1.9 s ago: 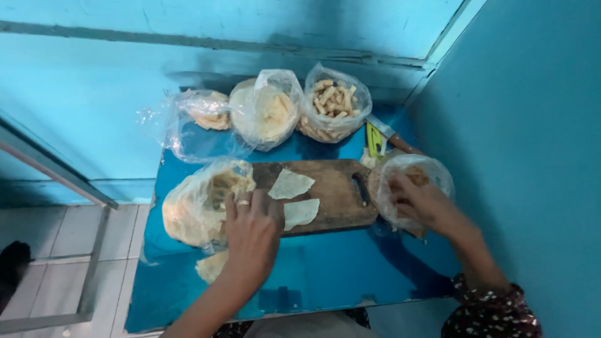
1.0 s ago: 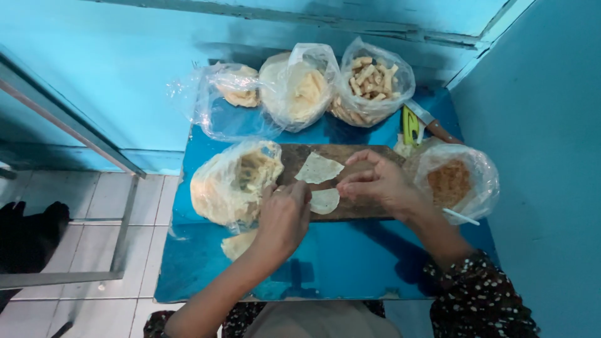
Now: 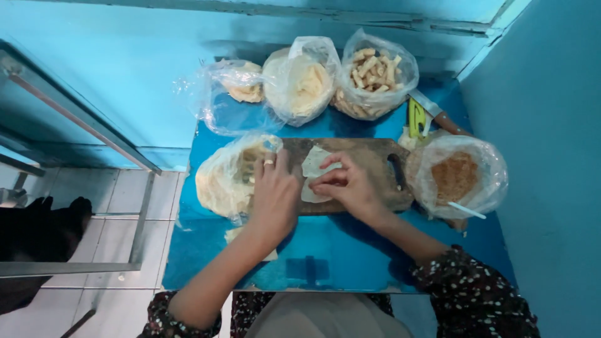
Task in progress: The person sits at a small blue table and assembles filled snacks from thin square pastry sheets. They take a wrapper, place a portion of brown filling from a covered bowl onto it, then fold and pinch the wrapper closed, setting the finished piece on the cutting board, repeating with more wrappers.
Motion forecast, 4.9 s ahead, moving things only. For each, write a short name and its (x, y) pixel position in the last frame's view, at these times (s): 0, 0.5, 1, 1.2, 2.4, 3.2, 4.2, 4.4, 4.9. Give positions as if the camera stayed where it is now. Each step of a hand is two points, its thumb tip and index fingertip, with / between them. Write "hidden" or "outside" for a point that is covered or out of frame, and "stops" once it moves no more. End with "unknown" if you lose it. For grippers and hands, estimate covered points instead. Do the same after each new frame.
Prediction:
thin pale pastry wrapper: (315, 192) (323, 191) (330, 190) (331, 192) (333, 195) (326, 193) (326, 194) (326, 193) (321, 189)
left hand: (294, 188)/(294, 174) (301, 196)/(302, 184) (313, 187)/(309, 185) (315, 197)/(314, 188) (320, 205)/(321, 199) (315, 206)/(317, 198) (317, 200)/(316, 192) (319, 197)/(314, 187) (313, 198)/(313, 192)
right hand: (318, 187)/(323, 166) (342, 203)/(329, 182) (361, 182)/(360, 152) (353, 194)/(349, 164) (350, 196)/(352, 168) (337, 207)/(335, 186) (336, 200)/(338, 188) (331, 196)/(334, 186) (331, 193)/(333, 183)

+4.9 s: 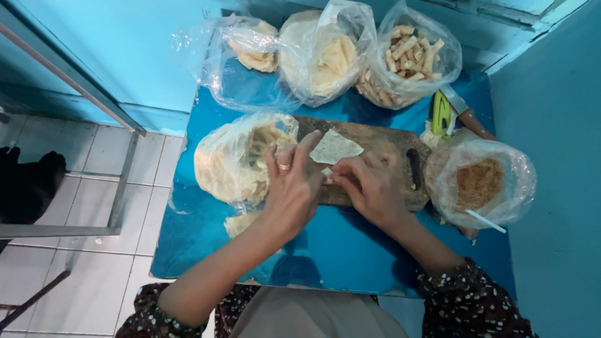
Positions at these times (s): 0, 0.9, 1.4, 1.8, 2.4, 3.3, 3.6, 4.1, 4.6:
thin pale pastry wrapper: (328, 175) (328, 172) (325, 164) (431, 69) hidden hidden hidden hidden hidden
thin pale pastry wrapper: (335, 147) (335, 147) (335, 147) (339, 144) (336, 162) (326, 171) stops
left hand: (318, 184)/(319, 177) (320, 162)/(327, 138) (312, 152)/(323, 134) (319, 160)/(319, 149) (316, 180)/(319, 165) (293, 173)/(294, 163) (291, 178)/(292, 167) (295, 178)/(296, 167) (295, 178)/(297, 169)
right hand: (337, 179)/(341, 169) (333, 167)/(331, 152) (330, 170)/(329, 159) (436, 73)/(439, 48) (433, 66)/(456, 18) (463, 180)/(475, 155) (412, 160)/(420, 135) (326, 188)/(319, 169) (336, 173)/(339, 145)

